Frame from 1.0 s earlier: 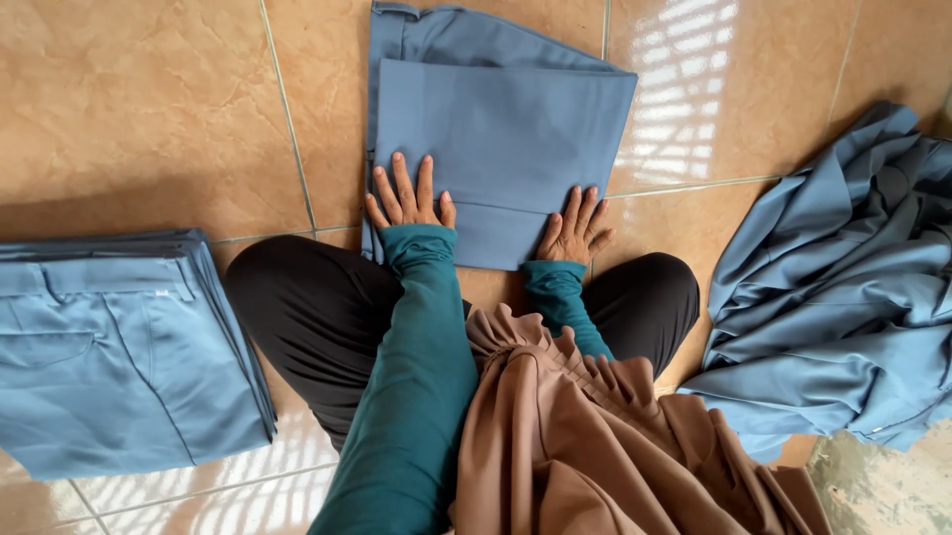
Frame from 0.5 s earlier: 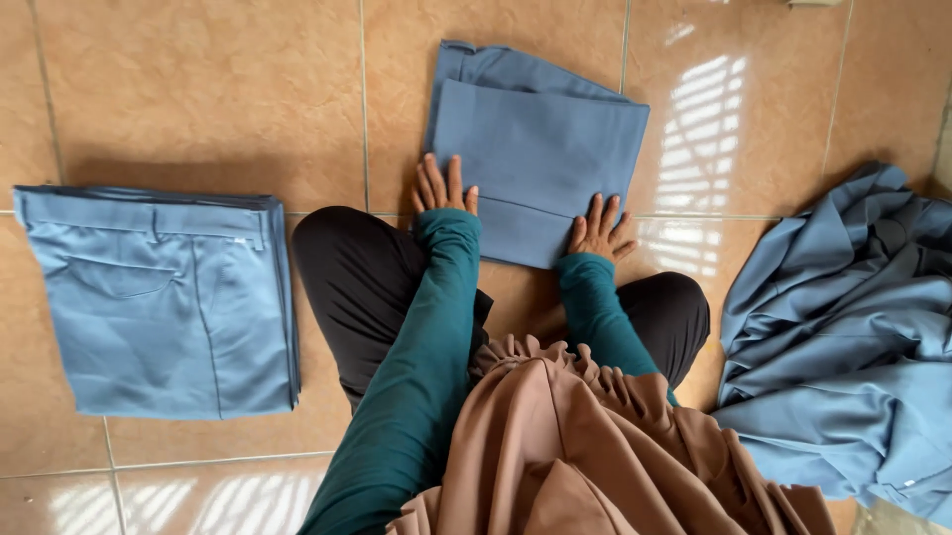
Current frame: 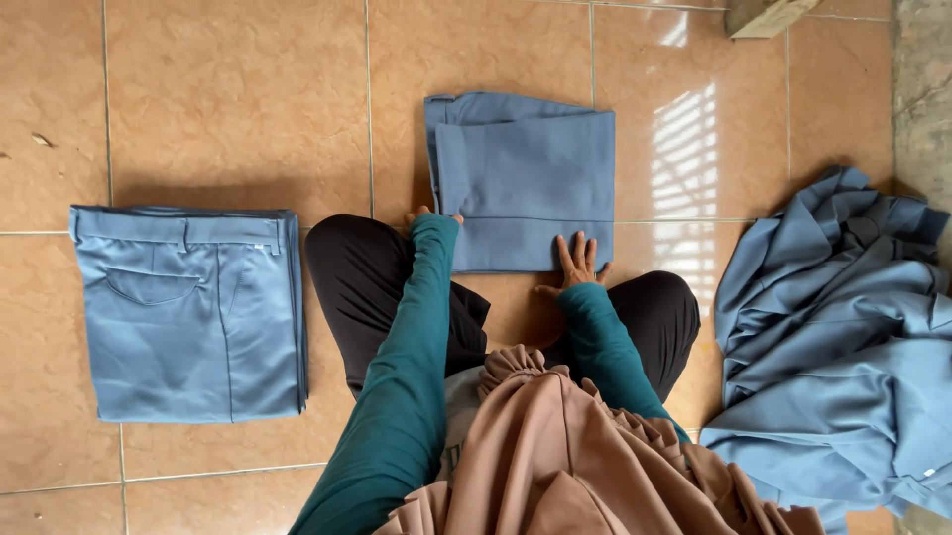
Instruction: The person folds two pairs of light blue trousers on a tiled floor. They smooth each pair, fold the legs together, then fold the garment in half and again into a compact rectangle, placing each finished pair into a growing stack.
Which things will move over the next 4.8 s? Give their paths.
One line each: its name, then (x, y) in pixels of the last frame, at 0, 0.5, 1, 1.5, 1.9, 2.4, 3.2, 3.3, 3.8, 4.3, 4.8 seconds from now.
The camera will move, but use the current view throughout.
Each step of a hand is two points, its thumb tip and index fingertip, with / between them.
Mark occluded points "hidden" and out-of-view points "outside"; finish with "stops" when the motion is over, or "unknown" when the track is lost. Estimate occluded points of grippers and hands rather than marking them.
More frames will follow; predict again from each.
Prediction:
folded light blue trousers: (521, 183) (480, 200) (537, 175) (539, 177) (542, 177) (545, 179) (543, 180) (544, 177) (540, 181) (545, 173) (549, 168)
left hand: (462, 216)/(422, 206) (466, 204)/(438, 215) (573, 177)/(557, 147) (446, 225)/(428, 215) (456, 210)/(440, 209) (455, 191)/(444, 195) (436, 216)/(425, 217) (437, 232)/(421, 230) (428, 220)/(422, 210) (519, 219)/(522, 188) (531, 178)/(533, 148)
right hand: (534, 291)/(557, 237) (549, 280)/(556, 257) (569, 264)/(581, 252) (580, 267)/(611, 237) (592, 242)/(598, 244) (607, 242)/(613, 248) (589, 265)/(600, 267) (579, 285)/(592, 283) (582, 289)/(593, 285) (570, 226)/(589, 207) (569, 187)/(589, 164)

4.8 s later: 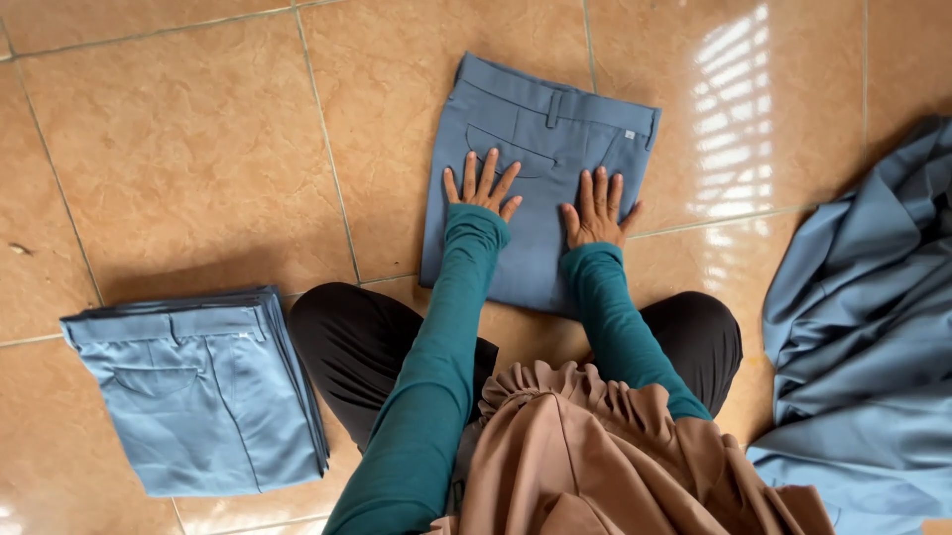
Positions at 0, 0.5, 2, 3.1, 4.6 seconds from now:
folded light blue trousers: (538, 186) (535, 189) (178, 412) (190, 431) (217, 437)
left hand: (520, 199)/(517, 165) (467, 191)/(425, 169) (119, 436)/(105, 431) (177, 408)/(103, 423) (390, 252)/(353, 227)
right hand: (564, 207)/(586, 173) (605, 207)/(651, 181) (237, 407)/(266, 341) (307, 366)/(299, 317) (390, 266)/(390, 227)

